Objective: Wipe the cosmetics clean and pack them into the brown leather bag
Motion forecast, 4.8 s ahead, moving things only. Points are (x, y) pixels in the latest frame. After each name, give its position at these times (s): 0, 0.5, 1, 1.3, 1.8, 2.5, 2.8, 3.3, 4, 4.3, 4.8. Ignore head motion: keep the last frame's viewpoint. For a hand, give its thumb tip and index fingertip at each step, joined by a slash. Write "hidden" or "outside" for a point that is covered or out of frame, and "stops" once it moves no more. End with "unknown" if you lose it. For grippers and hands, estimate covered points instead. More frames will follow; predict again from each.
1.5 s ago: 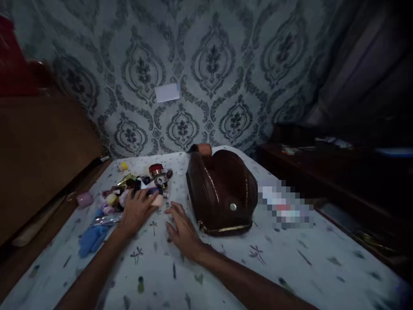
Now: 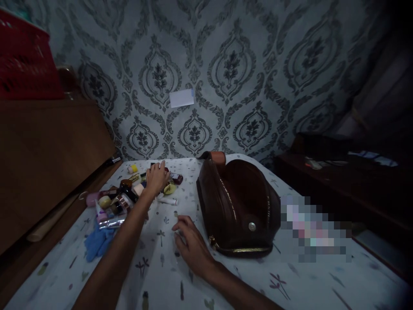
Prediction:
red faceted cosmetic jar: (166, 171) (168, 176) (180, 209) (176, 209) (176, 209) (176, 209) (178, 211) (173, 214) stops
blue cloth: (98, 242) (98, 242) (98, 242) (98, 242) (93, 217) (95, 209) (113, 224) (113, 224) (116, 215) (137, 220) (148, 217)
shiny silver tube: (114, 221) (114, 221) (114, 221) (104, 224) (111, 214) (119, 203) (121, 199) stops
pale pink tube: (153, 183) (153, 183) (153, 183) (153, 183) (153, 183) (153, 183) (153, 183) (152, 172) (155, 177) stops
left hand: (169, 172)/(165, 163) (172, 180)/(168, 169) (181, 220)/(184, 207) (143, 214)/(143, 199) (133, 189)/(132, 181) (126, 169)/(125, 166) (166, 204)/(175, 194) (163, 181)/(167, 173) (106, 217)/(117, 207) (129, 223)/(144, 211) (139, 218)/(148, 206)
right hand: (179, 238)/(172, 233) (180, 236)/(172, 232) (181, 231)/(177, 227) (182, 233)/(176, 224) (181, 233)/(175, 226) stops

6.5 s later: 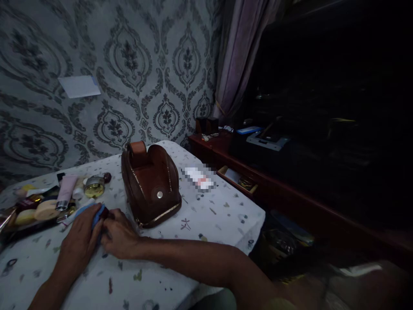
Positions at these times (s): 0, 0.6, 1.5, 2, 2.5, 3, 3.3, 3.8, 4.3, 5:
red faceted cosmetic jar: (105, 214) (104, 215) (97, 217) (104, 213) (95, 226) (95, 231) (92, 233) (98, 228) (89, 235) (89, 234)
blue cloth: (98, 215) (94, 219) (68, 227) (90, 216) (77, 233) (72, 237) (52, 238) (65, 240) (35, 249) (46, 246)
left hand: (100, 223)/(101, 206) (99, 225)/(101, 206) (79, 213)/(85, 212) (108, 216)/(106, 202) (84, 219)/(91, 213) (81, 224)/(84, 227) (69, 222)/(70, 233) (81, 228)/(89, 226) (60, 222)/(60, 227) (76, 225)/(82, 224)
right hand: (100, 237)/(99, 231) (102, 237)/(99, 231) (107, 232)/(99, 229) (112, 224)/(107, 214) (87, 235)/(93, 224) (88, 247)/(97, 223) (89, 247)/(95, 223) (89, 242)/(94, 224) (94, 246)/(88, 224) (89, 247)/(91, 224)

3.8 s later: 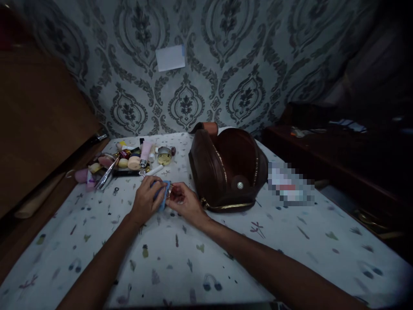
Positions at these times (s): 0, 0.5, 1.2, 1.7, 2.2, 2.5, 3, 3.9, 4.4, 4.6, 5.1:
red faceted cosmetic jar: (172, 193) (165, 195) (166, 195) (162, 199) (163, 202) (161, 205) (161, 206) (158, 211) (158, 205) (156, 207) (165, 200)
blue cloth: (163, 195) (146, 190) (152, 193) (146, 199) (147, 200) (149, 201) (151, 203) (148, 204) (146, 206) (145, 207) (151, 204)
left hand: (163, 187)/(166, 188) (149, 177)/(147, 180) (159, 184)/(161, 184) (158, 184)/(158, 188) (160, 188)/(159, 192) (162, 188)/(160, 193) (166, 190)/(161, 195) (166, 191)/(161, 198) unknown
right hand: (165, 200)/(168, 188) (168, 205)/(165, 186) (165, 205)/(167, 187) (162, 212)/(163, 186) (160, 218)/(163, 193) (161, 222)/(160, 192) (160, 221)/(164, 199) (158, 230)/(158, 201) (160, 222)/(159, 195) (161, 221)/(156, 199) (161, 210)/(165, 187)

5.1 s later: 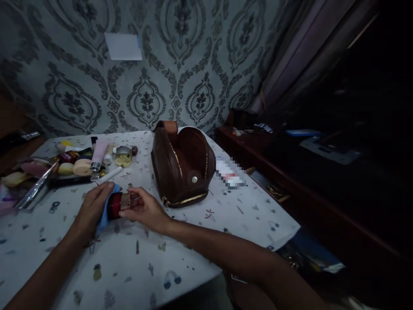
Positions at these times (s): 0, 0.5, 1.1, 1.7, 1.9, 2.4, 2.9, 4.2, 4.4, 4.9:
red faceted cosmetic jar: (123, 205) (127, 204) (124, 203) (122, 211) (120, 210) (133, 191) (132, 193) (132, 200) (122, 207) (138, 192)
blue cloth: (105, 213) (111, 214) (108, 216) (102, 220) (104, 215) (122, 199) (116, 195) (124, 195) (112, 188) (123, 192)
left hand: (119, 182)/(120, 189) (121, 187)/(122, 198) (123, 186)/(119, 197) (124, 189)/(119, 198) (120, 184)/(120, 193) (124, 188)/(131, 187) (116, 182)/(124, 194) (131, 197)/(133, 182) (114, 185)/(123, 190) (126, 196)/(136, 184)
right hand: (117, 218)/(124, 191) (123, 217)/(122, 191) (119, 214)/(126, 197) (118, 229)/(121, 190) (119, 224)/(120, 191) (137, 183)/(132, 185) (137, 182)/(129, 190) (133, 184)/(125, 195) (126, 194)/(121, 202) (141, 179)/(132, 186)

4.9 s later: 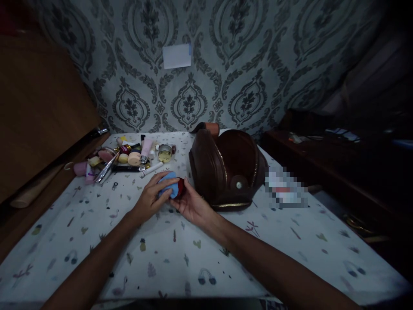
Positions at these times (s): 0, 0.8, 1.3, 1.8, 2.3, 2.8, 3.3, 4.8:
red faceted cosmetic jar: (179, 188) (177, 185) (174, 192) (174, 192) (175, 197) (176, 201) (188, 188) (251, 156)
blue cloth: (169, 184) (162, 184) (164, 187) (164, 188) (163, 191) (157, 182) hidden (218, 138)
left hand: (172, 189)/(179, 180) (166, 182)/(162, 188) (171, 187)/(171, 182) (170, 186)/(170, 185) (168, 190)/(169, 181) (165, 178)/(164, 180) unknown
right hand: (182, 176)/(174, 181) (174, 187)/(178, 179) (175, 186)/(170, 187) (173, 188)/(170, 186) (174, 185)/(166, 192) (175, 197)/(165, 198) (189, 194)/(174, 183) (222, 176)/(238, 143)

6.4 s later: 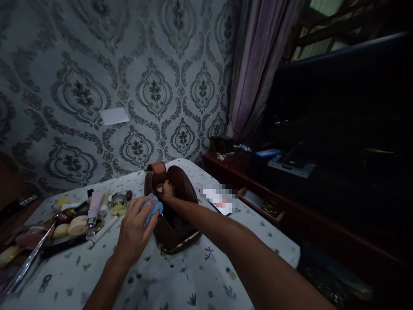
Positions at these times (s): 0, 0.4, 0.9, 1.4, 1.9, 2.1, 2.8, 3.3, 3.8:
red faceted cosmetic jar: (160, 189) (160, 188) (160, 188) (163, 190) (168, 194) (168, 194) hidden hidden hidden
blue cloth: (153, 208) (153, 209) (155, 207) (150, 213) (133, 241) (124, 242) (119, 244) (101, 246) (96, 229)
left hand: (155, 210)/(159, 204) (156, 210)/(159, 204) (157, 209)/(161, 203) (153, 212)/(157, 203) (139, 239)/(141, 231) (128, 243)/(129, 233) (120, 248)/(125, 238) (101, 247)/(109, 237) (97, 231)/(102, 223)
right hand: (157, 188)/(161, 184) (157, 195)/(163, 183) (157, 187)/(160, 183) (154, 180)/(157, 176) (154, 252)/(145, 238) (152, 263)/(141, 253) (125, 245)/(121, 237) (126, 247)/(120, 242) (127, 248)/(119, 245)

